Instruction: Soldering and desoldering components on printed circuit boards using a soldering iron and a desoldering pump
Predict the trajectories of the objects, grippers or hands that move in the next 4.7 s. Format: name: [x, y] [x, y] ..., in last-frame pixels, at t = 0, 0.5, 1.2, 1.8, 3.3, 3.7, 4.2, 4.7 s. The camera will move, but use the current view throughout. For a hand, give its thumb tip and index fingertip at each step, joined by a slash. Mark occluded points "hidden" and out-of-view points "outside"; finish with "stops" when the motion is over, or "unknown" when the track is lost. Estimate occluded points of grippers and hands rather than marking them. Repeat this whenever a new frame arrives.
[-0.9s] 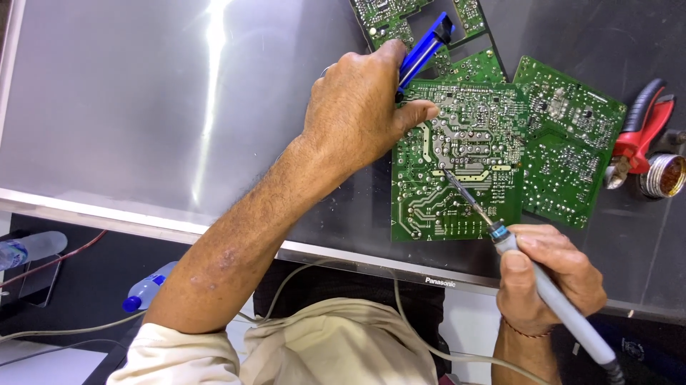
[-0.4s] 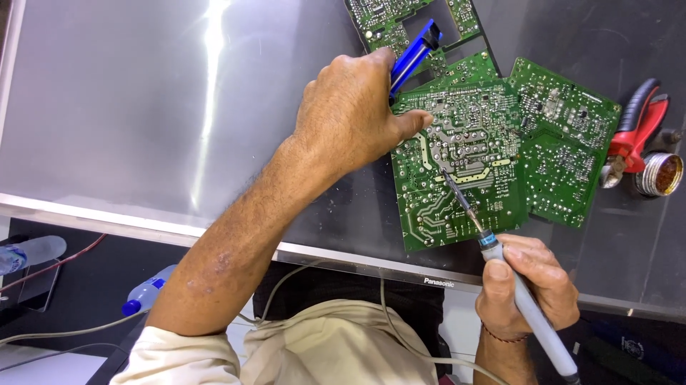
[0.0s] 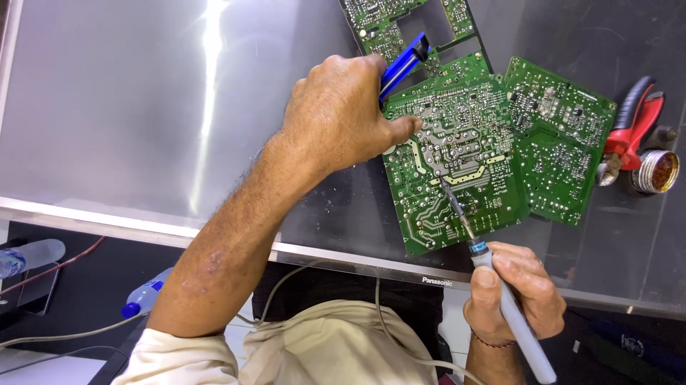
grey soldering iron: [492, 278] [490, 281] [500, 276] [499, 276] [490, 281] [491, 275] [504, 271] [557, 254]
right hand: [484, 271]/[499, 268] [482, 272]/[497, 271] [506, 263]/[507, 275] [505, 263]/[506, 273] [488, 279]/[501, 279] [488, 272]/[501, 271] [507, 261]/[508, 273] [554, 230]/[565, 248]

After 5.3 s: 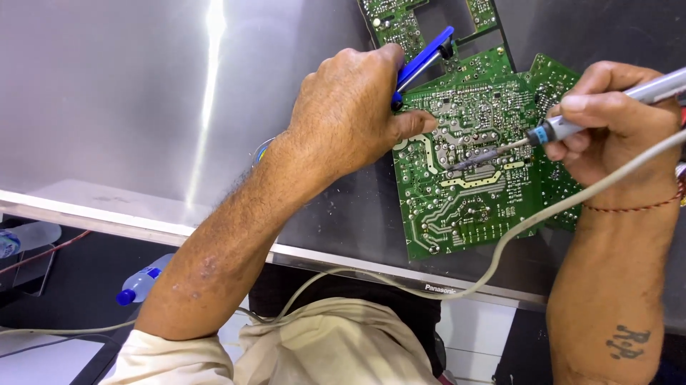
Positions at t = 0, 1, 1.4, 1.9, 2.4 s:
grey soldering iron: [579, 120] [574, 97] [575, 98] [584, 112] [589, 118]
right hand: [566, 101]/[570, 111] [559, 82]/[564, 95] [561, 82]/[570, 96] [571, 96]/[580, 102] [576, 105]/[578, 108]

